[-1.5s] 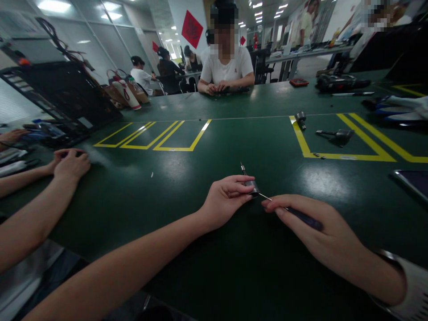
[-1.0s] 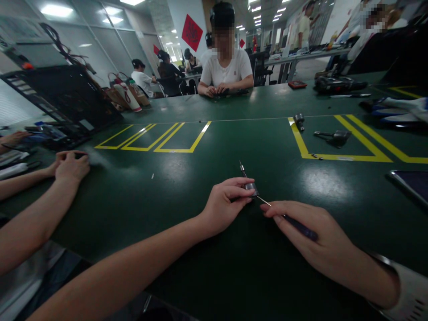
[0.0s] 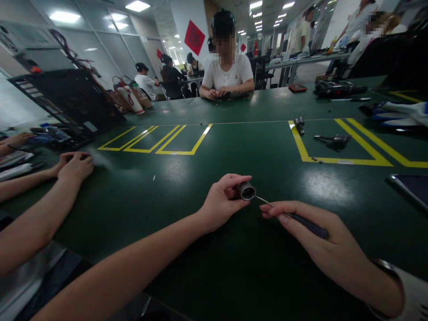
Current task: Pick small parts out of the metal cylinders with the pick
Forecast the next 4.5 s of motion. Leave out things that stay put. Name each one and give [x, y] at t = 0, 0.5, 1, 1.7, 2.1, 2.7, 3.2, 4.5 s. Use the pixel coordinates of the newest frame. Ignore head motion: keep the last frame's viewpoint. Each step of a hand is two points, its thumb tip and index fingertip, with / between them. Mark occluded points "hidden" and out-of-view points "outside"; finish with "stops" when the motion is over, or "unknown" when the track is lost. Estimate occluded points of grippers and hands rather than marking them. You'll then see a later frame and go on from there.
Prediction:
pick with purple handle: [294, 217] [287, 227] [291, 222] [290, 220] [295, 210] [290, 215] [287, 233] [283, 212]
metal cylinder with stem: [246, 190] [246, 191] [249, 198] [247, 199] [243, 201] [242, 204] [242, 211] [239, 206]
left hand: [250, 204]/[254, 179] [252, 206]/[256, 184] [255, 212]/[261, 192] [255, 214]/[254, 193] [256, 216]/[248, 195] [249, 208]/[246, 204] [243, 214]/[246, 211] [244, 210]/[246, 209]
right hand: [279, 215]/[265, 212] [277, 224]/[260, 216] [278, 220]/[262, 214] [276, 219]/[262, 216] [278, 210]/[266, 207] [276, 217]/[264, 212] [275, 233]/[262, 231] [276, 212]/[264, 208]

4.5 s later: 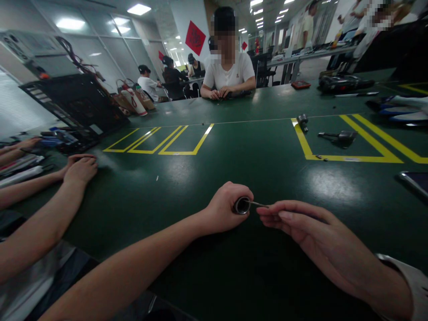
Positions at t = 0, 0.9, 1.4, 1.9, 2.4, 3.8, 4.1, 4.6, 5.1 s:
pick with purple handle: [286, 211] [269, 165] [250, 141] [251, 144] stops
metal cylinder with stem: [241, 205] [238, 164] [230, 146] [231, 149] [231, 149] [229, 145] [230, 146] [231, 149] [231, 150]
left hand: [247, 209]/[249, 208] [244, 169]/[244, 167] [235, 149]/[236, 148] [235, 151]/[235, 151] [233, 151]/[235, 150] [237, 146]/[233, 147] [237, 148]/[235, 149] [236, 150]/[235, 151] [235, 151]/[237, 152]
right hand: [279, 211]/[267, 207] [256, 164]/[249, 164] [241, 140]/[237, 146] [244, 142]/[239, 149] [249, 143]/[244, 151] [247, 140]/[242, 143] [251, 139]/[246, 143] stops

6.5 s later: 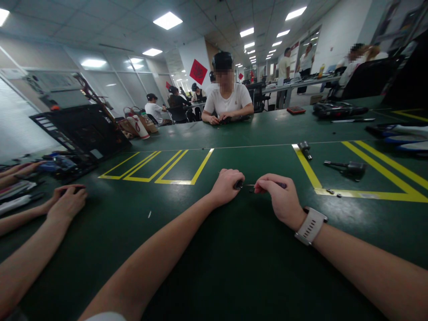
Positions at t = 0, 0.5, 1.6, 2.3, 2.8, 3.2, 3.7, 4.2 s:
pick with purple handle: [266, 185] [269, 184] [265, 187] [271, 184] [279, 179] [284, 175] [280, 173] [275, 176]
metal cylinder with stem: [238, 185] [238, 185] [241, 188] [238, 185] [247, 187] [247, 189] [249, 192] outside
left hand: [239, 185]/[242, 185] [245, 188]/[245, 186] [241, 188]/[245, 189] [241, 188]/[244, 186] [254, 192]/[255, 189] [258, 197]/[255, 189] [261, 203]/[260, 190] outside/[308, 320]
right hand: [260, 181]/[255, 191] [263, 181]/[261, 190] [255, 184]/[255, 196] [265, 181]/[263, 191] [271, 176]/[273, 183] [287, 166]/[291, 172] [279, 168]/[281, 171] [273, 166]/[270, 167]

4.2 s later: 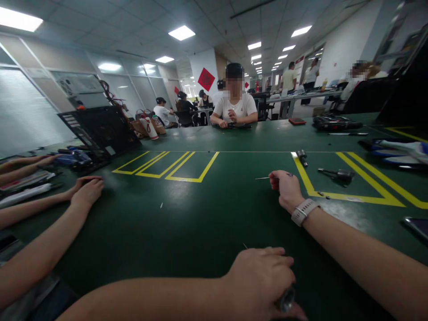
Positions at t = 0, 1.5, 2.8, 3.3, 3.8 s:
pick with purple handle: [273, 177] [345, 320] hidden hidden [356, 277]
metal cylinder with stem: [284, 297] [269, 244] [270, 256] [272, 257] [268, 244]
left hand: outside/[292, 288] [278, 258]/[278, 232] [276, 262]/[281, 246] [279, 263]/[282, 248] [274, 252]/[276, 233]
right hand: [271, 169]/[269, 169] [327, 314]/outside unknown

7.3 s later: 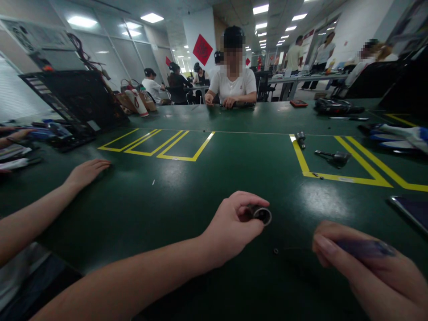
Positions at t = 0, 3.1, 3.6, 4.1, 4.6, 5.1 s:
pick with purple handle: [338, 247] [300, 272] [324, 221] [339, 190] [348, 169] [304, 172]
metal cylinder with stem: [261, 215] [247, 200] [233, 175] [214, 156] [214, 156] [212, 153]
left hand: [264, 226]/[269, 207] [251, 206]/[260, 195] [235, 181]/[238, 172] [218, 159]/[217, 148] [221, 158]/[220, 143] [296, 139]/[297, 133]
right hand: [317, 238]/[318, 256] [301, 275]/[287, 279] unknown

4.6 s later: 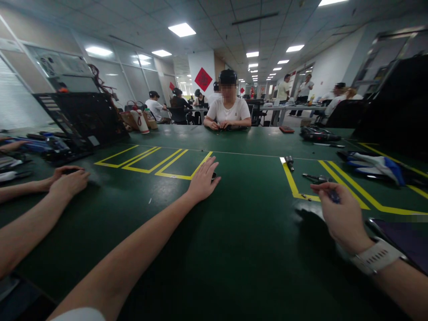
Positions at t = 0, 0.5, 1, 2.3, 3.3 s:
pick with purple handle: [330, 193] [295, 194] [295, 194] [302, 230] [299, 263]
metal cylinder with stem: [290, 162] [290, 162] [289, 164] [237, 230] [236, 228]
left hand: [220, 178]/[219, 164] [286, 164]/[286, 158] [289, 172]/[292, 172] [242, 242]/[246, 228] [241, 235]/[243, 216]
right hand: [317, 190]/[314, 187] [289, 198]/[288, 197] [289, 198]/[288, 199] [291, 220]/[292, 241] [286, 264]/[275, 263]

